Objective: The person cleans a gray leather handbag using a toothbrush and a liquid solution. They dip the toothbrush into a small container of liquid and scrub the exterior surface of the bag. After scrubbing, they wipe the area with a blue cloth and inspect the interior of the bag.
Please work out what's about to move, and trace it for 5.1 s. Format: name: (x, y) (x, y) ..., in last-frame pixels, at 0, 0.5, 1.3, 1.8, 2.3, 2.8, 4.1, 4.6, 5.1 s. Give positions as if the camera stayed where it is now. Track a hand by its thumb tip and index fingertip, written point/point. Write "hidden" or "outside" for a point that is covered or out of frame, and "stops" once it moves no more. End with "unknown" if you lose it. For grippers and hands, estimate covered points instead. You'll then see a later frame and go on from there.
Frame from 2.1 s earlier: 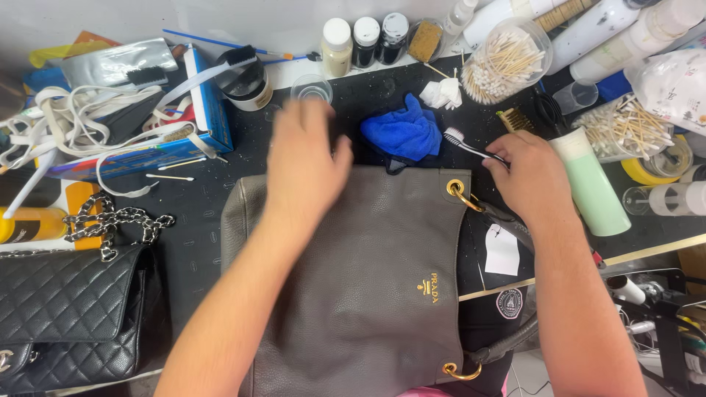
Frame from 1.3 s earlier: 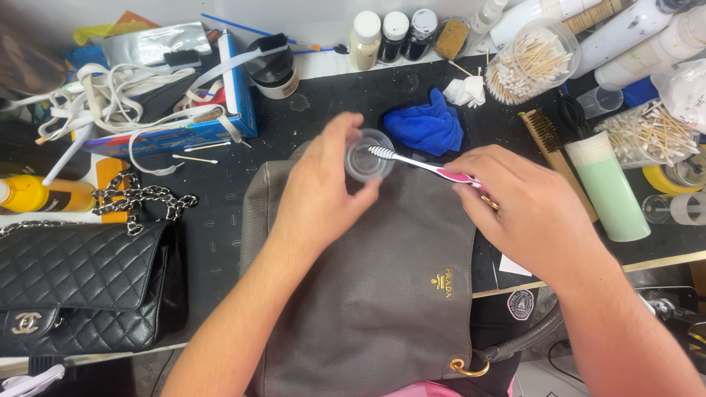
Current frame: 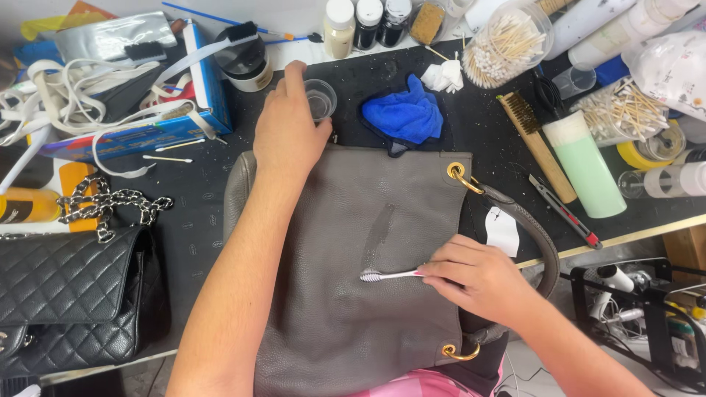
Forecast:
pink and white toothbrush: (413, 273) (467, 226) (468, 267) (478, 250) (497, 244) (498, 215) (500, 218) (487, 242) (503, 254)
small clear plastic cup: (317, 100) (324, 102) (324, 102) (324, 102) (324, 102) (321, 98) (406, 187) (366, 173) (363, 174)
left hand: (325, 122)/(301, 65) (361, 161)/(344, 100) (385, 226)/(396, 187) unknown
right hand: (429, 283)/(424, 273) (480, 237)/(477, 224) (488, 276)/(483, 269) (497, 260)/(492, 249) (511, 257)/(510, 244) (523, 227)/(516, 214) (516, 235)/(512, 217) (508, 251)/(498, 245) (521, 264)/(510, 257)

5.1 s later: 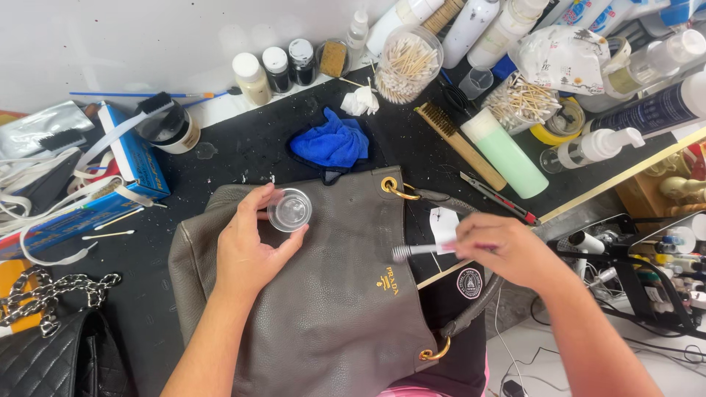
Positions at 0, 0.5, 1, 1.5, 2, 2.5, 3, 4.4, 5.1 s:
pink and white toothbrush: (442, 248) (436, 246) (442, 282) (342, 220) (395, 248) (417, 262) (396, 278) (367, 215) (401, 218)
left hand: (305, 228)/(268, 184) (303, 229)/(267, 189) (303, 228)/(266, 188) (306, 239)/(280, 197) (306, 235)/(272, 194) stops
right hand: (459, 253)/(449, 249) (455, 258)/(452, 251) (461, 289)/(460, 282) (359, 232)/(351, 221) (411, 255)/(405, 245) (433, 267)/(430, 260) (411, 281)/(407, 272) (382, 222)/(377, 212) (415, 225)/(415, 216)

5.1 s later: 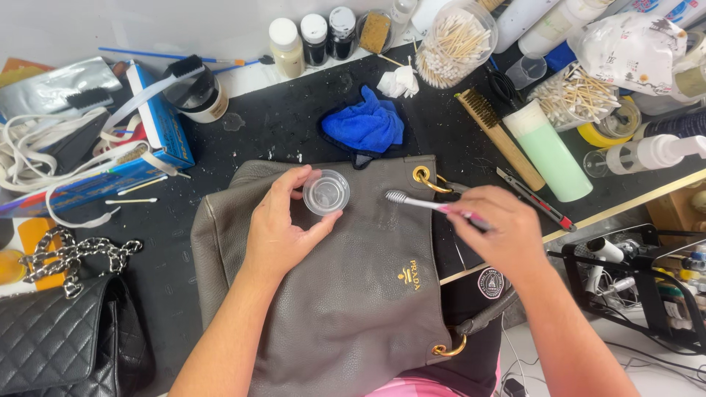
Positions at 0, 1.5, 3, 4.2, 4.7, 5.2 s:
pink and white toothbrush: (438, 207) (362, 213) (400, 240) (397, 214) (348, 208) (390, 216)
small clear plastic cup: (327, 192) (317, 197) (309, 192) (300, 191) (301, 196) (292, 191)
left hand: (338, 213)/(304, 167) (330, 215)/(301, 176) (329, 210)/(283, 169) (316, 211)/(275, 164) (315, 210)/(284, 177) (309, 209)/(262, 164)
right hand: (451, 216)/(453, 206) (378, 221)/(378, 211) (414, 248)/(413, 240) (412, 226)/(410, 212) (362, 220)/(360, 211) (405, 226)/(400, 214)

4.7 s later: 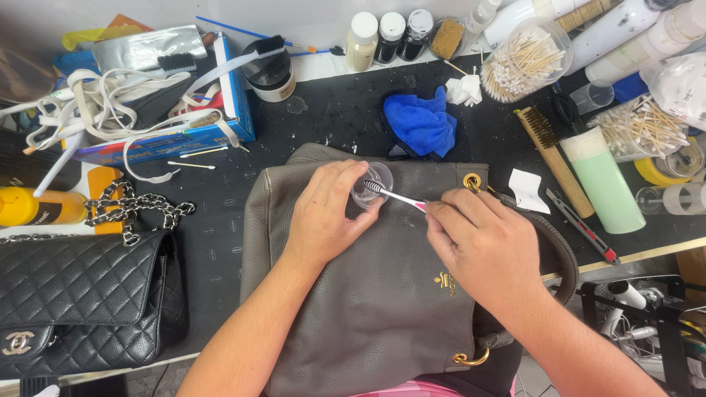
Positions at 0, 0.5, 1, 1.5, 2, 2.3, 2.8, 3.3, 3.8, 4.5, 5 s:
pink and white toothbrush: (419, 204) (450, 221) (454, 206) (436, 197) (436, 228) (418, 205) (401, 220) (424, 206) (433, 265) (414, 207) (365, 213)
small clear plastic cup: (372, 184) (362, 178) (351, 171) (352, 172) (339, 166) (353, 184) (357, 194) (317, 192) (314, 195) stops
left hand: (379, 201)/(363, 163) (373, 199)/(341, 147) (364, 194)/(328, 139) (365, 193)/(330, 140) (352, 189)/(316, 135) (360, 203)/(340, 156) (363, 213)/(346, 172) (332, 213)/(292, 166) (331, 213)/(289, 171) (334, 215)/(303, 179) (331, 209)/(300, 186)
right hand: (431, 219)/(432, 209) (464, 233)/(461, 221) (468, 219)/(470, 209) (441, 212)/(446, 202) (446, 243)/(448, 231) (437, 225)/(438, 213) (419, 231)/(417, 219) (436, 217)/(438, 208) (449, 275)/(444, 264) (430, 221)/(429, 208) (380, 228)/(375, 214)

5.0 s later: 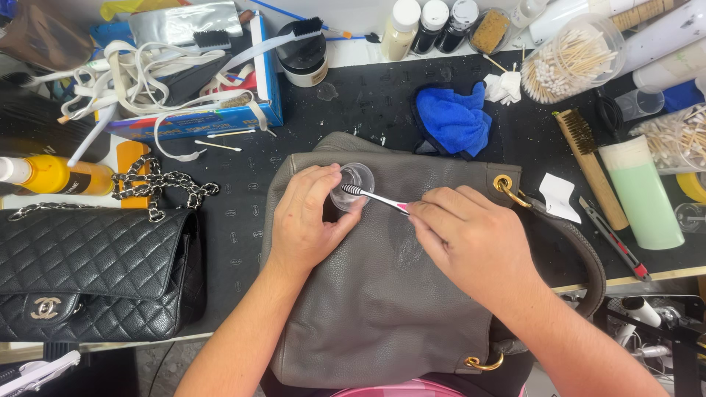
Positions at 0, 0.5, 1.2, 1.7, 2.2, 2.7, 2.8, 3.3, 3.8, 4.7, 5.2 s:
pink and white toothbrush: (400, 206) (444, 219) (460, 192) (508, 211) (433, 248) (442, 211) (422, 209) (417, 213) (437, 250) (412, 210) (413, 213)
small clear plastic cup: (352, 186) (347, 184) (344, 186) (338, 184) (333, 183) (347, 191) (353, 195) (355, 195) (341, 186) (351, 189) (330, 192)
left hand: (362, 199)/(336, 173) (363, 203)/(326, 164) (359, 206)/(314, 164) (354, 203)/(308, 162) (350, 203)/(307, 162) (357, 209)/(325, 168) (362, 214)/(336, 173) (364, 213)/(337, 176) (355, 204)/(311, 163) (359, 209)/(329, 170) (341, 215)/(305, 173)
right hand: (415, 223)/(411, 208) (458, 230)/(456, 216) (467, 204)/(471, 196) (510, 223)/(516, 215) (447, 249)/(446, 242) (458, 228)/(456, 213) (442, 225)/(441, 209) (433, 229)/(431, 218) (452, 254)/(446, 243) (433, 229)/(429, 213) (429, 226)/(420, 211)

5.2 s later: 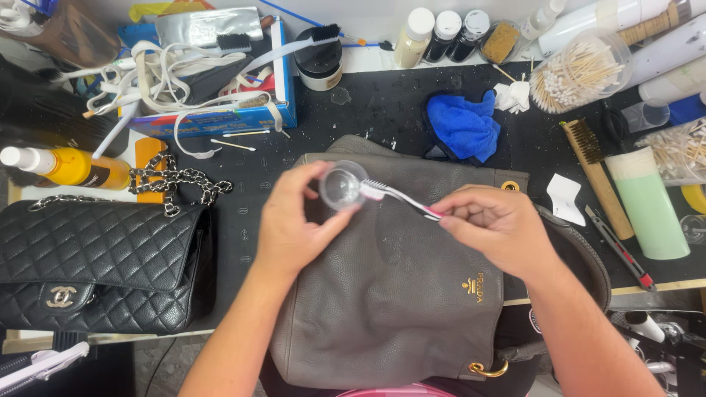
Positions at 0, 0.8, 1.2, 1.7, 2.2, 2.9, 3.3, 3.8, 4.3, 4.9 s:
pink and white toothbrush: (425, 210) (367, 210) (382, 216) (439, 180) (403, 156) (426, 178) (368, 180) (398, 172) (395, 164) (412, 168)
small clear plastic cup: (344, 185) (297, 171) (295, 169) (296, 170) (294, 174) (308, 181) (321, 191) (298, 196) (271, 192) (282, 191)
left hand: (353, 209)/(321, 166) (315, 193)/(260, 155) (315, 191)/(260, 151) (316, 193)/(262, 154) (314, 197)/(258, 158) (326, 200)/(274, 164) (337, 206)/(299, 177) (316, 212)/(269, 175) (294, 209)/(238, 175) (304, 210)/(253, 173)
right hand: (440, 222)/(431, 208) (392, 215)/(382, 208) (408, 220)/(398, 210) (461, 186)/(446, 179) (428, 162)/(415, 152) (447, 191)/(437, 176) (392, 195)/(377, 180) (408, 183)/(404, 168) (406, 173)/(406, 160) (425, 177)/(425, 165)

